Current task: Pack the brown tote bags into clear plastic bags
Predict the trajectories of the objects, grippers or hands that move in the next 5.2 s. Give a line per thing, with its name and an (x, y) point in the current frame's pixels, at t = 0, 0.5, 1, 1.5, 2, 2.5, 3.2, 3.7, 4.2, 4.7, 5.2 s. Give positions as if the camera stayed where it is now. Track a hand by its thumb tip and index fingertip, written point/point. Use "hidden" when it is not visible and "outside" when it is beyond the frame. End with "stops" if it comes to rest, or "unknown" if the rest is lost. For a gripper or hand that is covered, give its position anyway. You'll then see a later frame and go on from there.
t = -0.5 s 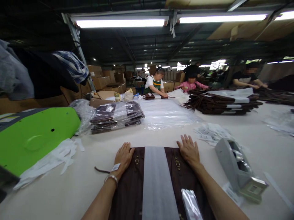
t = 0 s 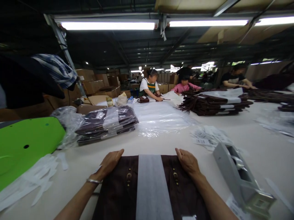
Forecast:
brown tote bag with white foam band: (154, 196) (151, 186) (148, 178) outside stops
clear plastic bag: hidden hidden hidden (160, 116) (159, 115) (162, 115) (142, 108) (95, 151) (143, 144) (165, 170) (162, 194)
white barcode sticker: (98, 169) (100, 166) (102, 164) (151, 131) (147, 130) (145, 126) outside hidden (120, 106) outside outside
left hand: (123, 150)/(122, 161) (122, 155)/(117, 164) (124, 152)/(121, 151) (156, 127)/(155, 126) (152, 126)/(152, 126) (154, 122)/(154, 124) outside/(53, 24) outside (142, 96)/(140, 85) outside/(157, 199) outside/(151, 208)
right hand: (176, 149)/(178, 156) (180, 147)/(181, 158) (180, 148)/(180, 152) (181, 148)/(178, 147) stops

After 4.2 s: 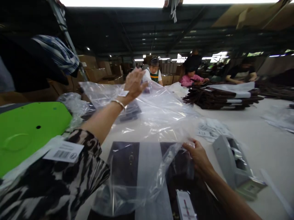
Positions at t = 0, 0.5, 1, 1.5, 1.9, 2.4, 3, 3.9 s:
clear plastic bag: (145, 131) (164, 155) (161, 174) (159, 170) (157, 171) (159, 166) (156, 161) (160, 89)
white barcode sticker: (124, 94) (108, 205) (110, 207) (100, 216) outside (115, 219) (100, 219) hidden
left hand: (147, 84)/(145, 72) (145, 195)/(156, 177) (147, 217)/(150, 184) (138, 186)/(138, 186) (149, 205)/(145, 191) (153, 187)/(149, 181) (128, 184)/(131, 179) (80, 78)/(89, 80)
right hand: (182, 141)/(187, 138) (204, 152)/(209, 145) outside/(166, 193) (168, 218)/(161, 199) (157, 198)/(163, 198) (159, 183)/(159, 181) (177, 182)/(176, 182) (220, 91)/(224, 93)

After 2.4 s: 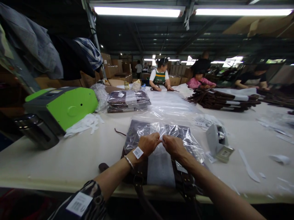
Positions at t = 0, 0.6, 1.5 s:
clear plastic bag: (164, 131) (163, 130) (169, 83)
white barcode sticker: (138, 153) (128, 154) hidden
left hand: (160, 140)/(157, 139) (144, 140)/(145, 139) (123, 72)/(126, 74)
right hand: (164, 141)/(163, 142) (175, 143)/(175, 144) (211, 88)/(213, 89)

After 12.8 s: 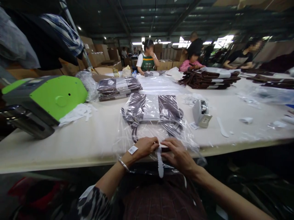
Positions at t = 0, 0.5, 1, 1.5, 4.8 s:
white barcode sticker: (133, 150) (132, 160) (127, 165) (133, 168) (122, 130)
left hand: (157, 145)/(157, 145) (160, 150)/(159, 146) (154, 148)/(156, 147) (158, 157)/(155, 154) (140, 121)/(139, 114)
right hand: (164, 153)/(161, 145) (160, 155)/(150, 145) (149, 143)/(146, 136) (143, 139)/(145, 138) unknown

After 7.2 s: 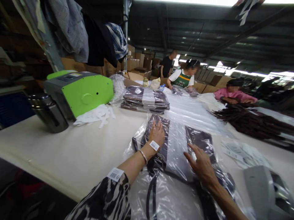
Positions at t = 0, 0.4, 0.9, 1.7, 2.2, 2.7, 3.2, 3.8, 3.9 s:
white barcode sticker: (154, 145) (153, 150) (171, 126) (164, 124) (163, 141) (155, 130) (165, 121) (164, 126) (163, 127)
left hand: (165, 135)/(164, 129) (163, 136)/(162, 133) (163, 145)/(163, 138) (166, 156)/(165, 142) (160, 136)/(159, 137) (152, 129)/(151, 133) (167, 158)/(168, 143) (165, 166)/(168, 149) (165, 165)/(168, 148)
right hand: (184, 152)/(184, 146) (155, 149)/(158, 150) (173, 129)/(176, 130) (166, 123)/(167, 123) (167, 137)/(164, 136) (161, 132)/(160, 133) (166, 121)/(168, 124) (163, 125)/(166, 126) (163, 126)/(166, 127)

